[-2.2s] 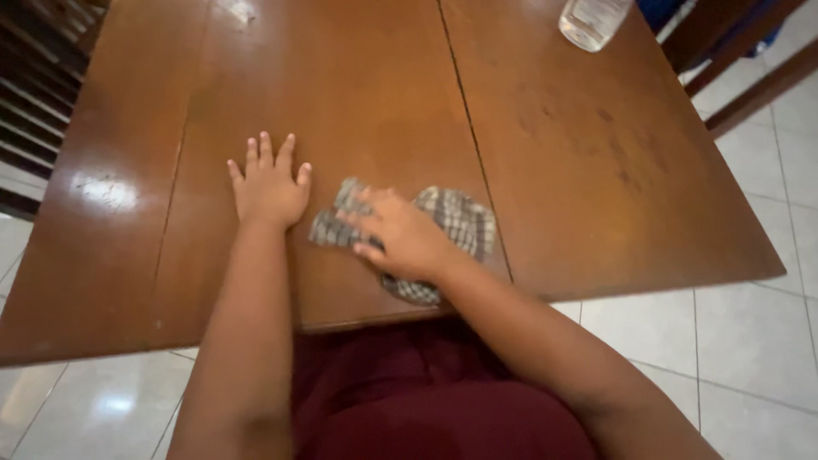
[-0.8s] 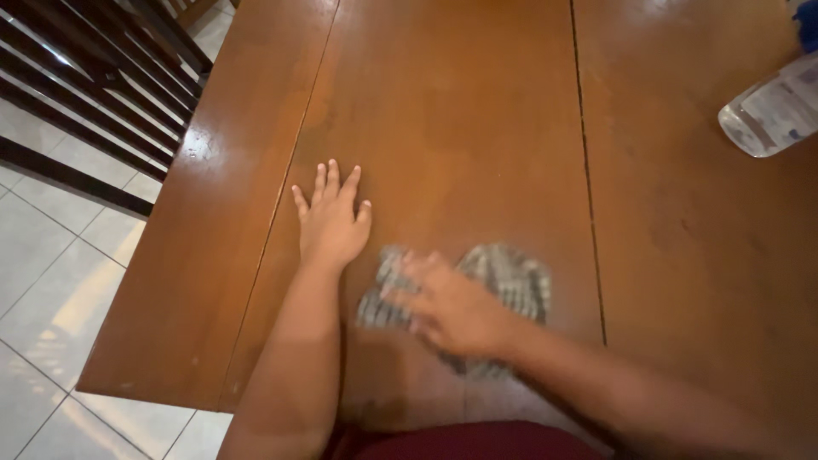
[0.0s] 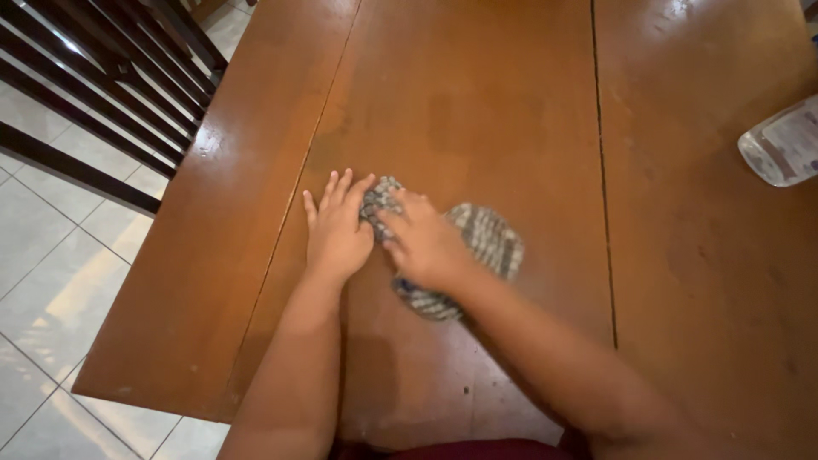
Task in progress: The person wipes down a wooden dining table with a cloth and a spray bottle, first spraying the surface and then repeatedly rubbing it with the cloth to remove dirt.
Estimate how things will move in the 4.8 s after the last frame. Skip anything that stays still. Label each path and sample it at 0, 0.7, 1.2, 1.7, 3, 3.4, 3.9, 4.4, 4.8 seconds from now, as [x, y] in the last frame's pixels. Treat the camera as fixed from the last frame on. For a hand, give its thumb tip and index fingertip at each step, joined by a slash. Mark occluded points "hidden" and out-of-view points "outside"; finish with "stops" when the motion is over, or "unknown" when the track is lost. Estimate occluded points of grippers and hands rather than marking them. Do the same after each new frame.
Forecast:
checkered cloth: [445, 249] [453, 238] [453, 242] [492, 211] [475, 284] [736, 266] [673, 308] [583, 319] [799, 346]
left hand: [367, 220]/[368, 178] [376, 207]/[371, 184] [378, 211]/[370, 180] [380, 209]/[371, 176] [380, 206]/[368, 177] [395, 213]/[372, 174] [383, 216]/[364, 180] [495, 273]/[492, 237] [505, 281]/[503, 240]
right hand: [395, 240]/[385, 206] [402, 229]/[385, 204] [411, 232]/[398, 200] [447, 201]/[435, 167] [436, 275]/[422, 238] [692, 218]/[714, 201] [630, 276]/[631, 264] [546, 288]/[555, 253] [749, 290]/[778, 272]

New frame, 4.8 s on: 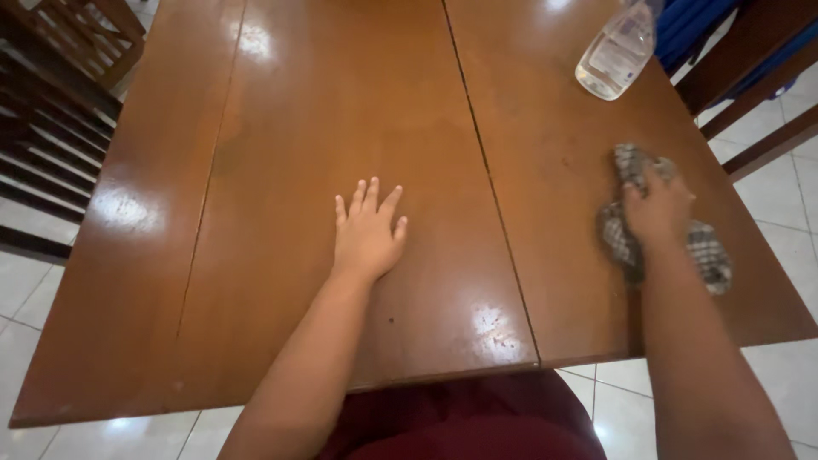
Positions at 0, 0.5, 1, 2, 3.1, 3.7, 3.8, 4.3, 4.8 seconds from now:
checkered cloth: [662, 222] [466, 244] [497, 234] [556, 171] [547, 165] [461, 213] [528, 186] [452, 250] [681, 233]
left hand: [403, 221]/[394, 186] [393, 223]/[388, 187] [386, 210]/[377, 178] [374, 204]/[363, 173] [375, 198]/[357, 166] [372, 201]/[356, 169] [376, 200]/[359, 168] [380, 202]/[360, 164] [374, 208]/[359, 179]
right hand: [615, 187]/[632, 166] [419, 232]/[412, 194] [449, 232]/[444, 197] [506, 153]/[518, 120] [503, 150]/[505, 132] [427, 204]/[417, 182] [490, 171]/[492, 159] [412, 239]/[401, 203] [630, 201]/[655, 178]

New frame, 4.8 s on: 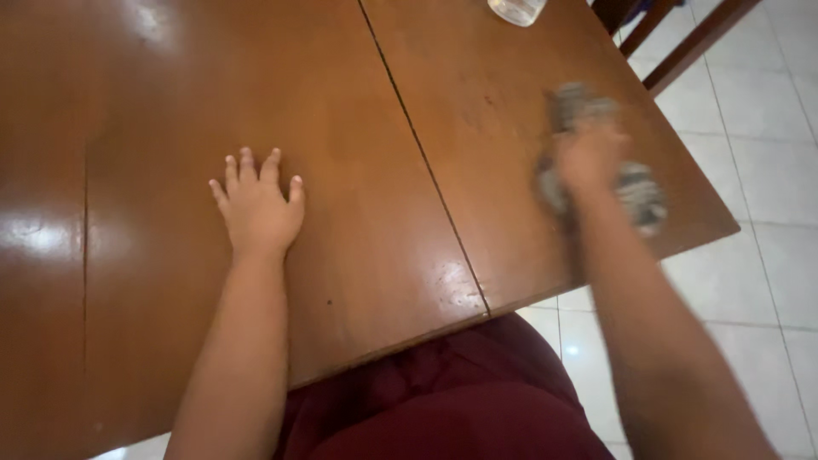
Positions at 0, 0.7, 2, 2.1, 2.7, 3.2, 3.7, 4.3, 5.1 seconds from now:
checkered cloth: [599, 164] [511, 145] [470, 139] [430, 161] [290, 204] [252, 170] [59, 322] outside [155, 310]
left hand: [296, 181]/[274, 151] [303, 178]/[283, 147] [299, 174]/[282, 142] [293, 177]/[281, 147] [17, 432]/outside [24, 408]/outside outside outside outside
right hand: [552, 139]/[572, 114] [466, 119]/[468, 87] [427, 119]/[409, 91] [390, 153]/[360, 129] [245, 216]/[205, 201] [216, 169]/[180, 157] [25, 357]/outside outside [120, 290]/[95, 266]

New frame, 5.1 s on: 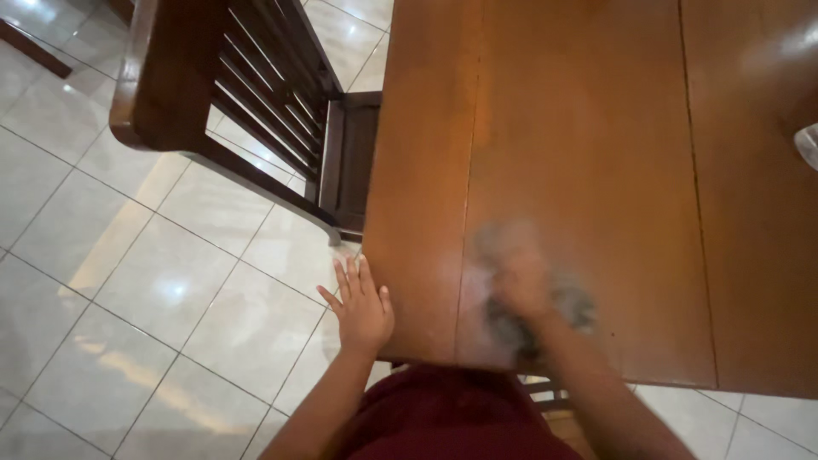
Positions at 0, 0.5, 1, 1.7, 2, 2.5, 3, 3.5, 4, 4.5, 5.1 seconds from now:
checkered cloth: [532, 294] [517, 182] [413, 253] [688, 379] [552, 364] [657, 343] [719, 364] [658, 337] [667, 302] outside [749, 279]
left hand: [383, 288]/[359, 259] [382, 284]/[360, 249] [381, 286]/[355, 254] [429, 293]/[418, 255] [430, 294]/[419, 257] [431, 293]/[420, 255] [433, 267]/[422, 242] [553, 254]/[561, 220] [562, 257]/[568, 219] [567, 256]/[572, 215] [422, 234]/[397, 201]
right hand: [502, 271]/[489, 250] [492, 149]/[511, 120] [368, 254]/[355, 228] [675, 346]/[698, 326] [514, 343]/[520, 312] [645, 299]/[655, 281] [712, 328]/[727, 313] [659, 302]/[662, 282] [660, 268]/[667, 247] outside [727, 243]/[759, 229]

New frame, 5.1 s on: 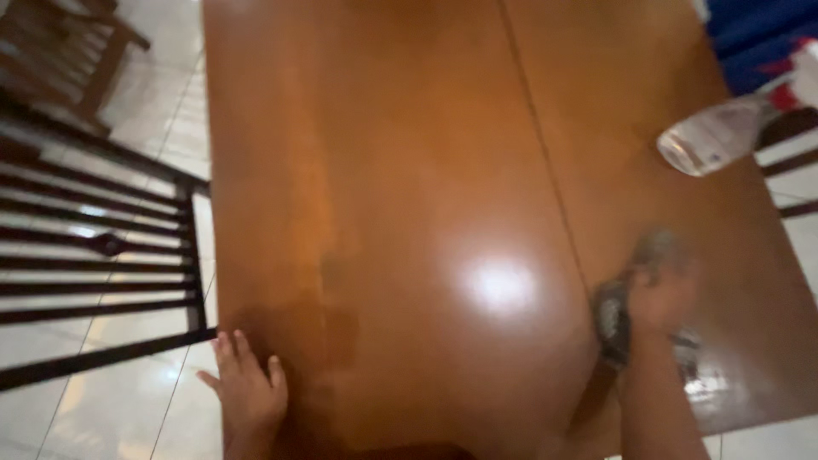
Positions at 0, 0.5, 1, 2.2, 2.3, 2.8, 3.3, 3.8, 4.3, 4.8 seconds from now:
checkered cloth: [647, 307] [358, 345] [308, 264] [304, 357] [303, 310] [276, 446] outside [550, 427] [566, 404] [414, 404]
left hand: [277, 358]/[237, 333] [267, 378]/[224, 357] [269, 379]/[226, 357] outside outside outside [270, 444]/[232, 413] [311, 416]/[287, 382] [297, 416]/[286, 389] [288, 411]/[264, 379]
right hand: [616, 268]/[644, 246] [324, 334]/[316, 317] [279, 246]/[273, 219] [266, 366]/[261, 359] [255, 305]/[248, 289] [245, 447]/[225, 437] outside/[308, 451] [532, 385]/[554, 357] [528, 364]/[530, 344] [379, 396]/[366, 376]

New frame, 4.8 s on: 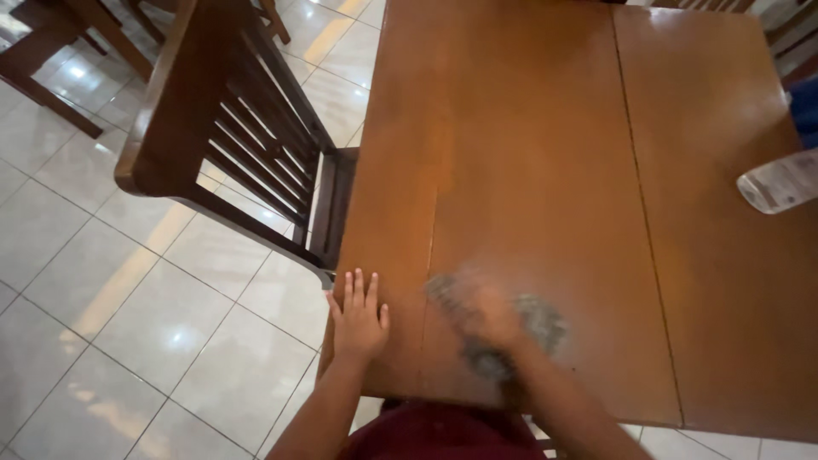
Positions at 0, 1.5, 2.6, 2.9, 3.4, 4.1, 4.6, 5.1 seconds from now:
checkered cloth: [498, 322] [540, 231] [577, 254] [427, 293] [563, 297] [545, 214] [382, 292] [433, 287]
left hand: [383, 307]/[370, 275] [375, 294]/[364, 256] [375, 289]/[362, 252] [377, 288]/[363, 251] [372, 291]/[359, 253] [375, 297]/[361, 261] [349, 297]/[327, 265] [289, 351]/[274, 320]
right hand: [468, 310]/[461, 291] [517, 205]/[530, 184] [566, 219]/[585, 210] [400, 275]/[396, 247] [554, 262]/[569, 254] [522, 186]/[541, 161] [344, 295]/[326, 269] [412, 260]/[419, 234]

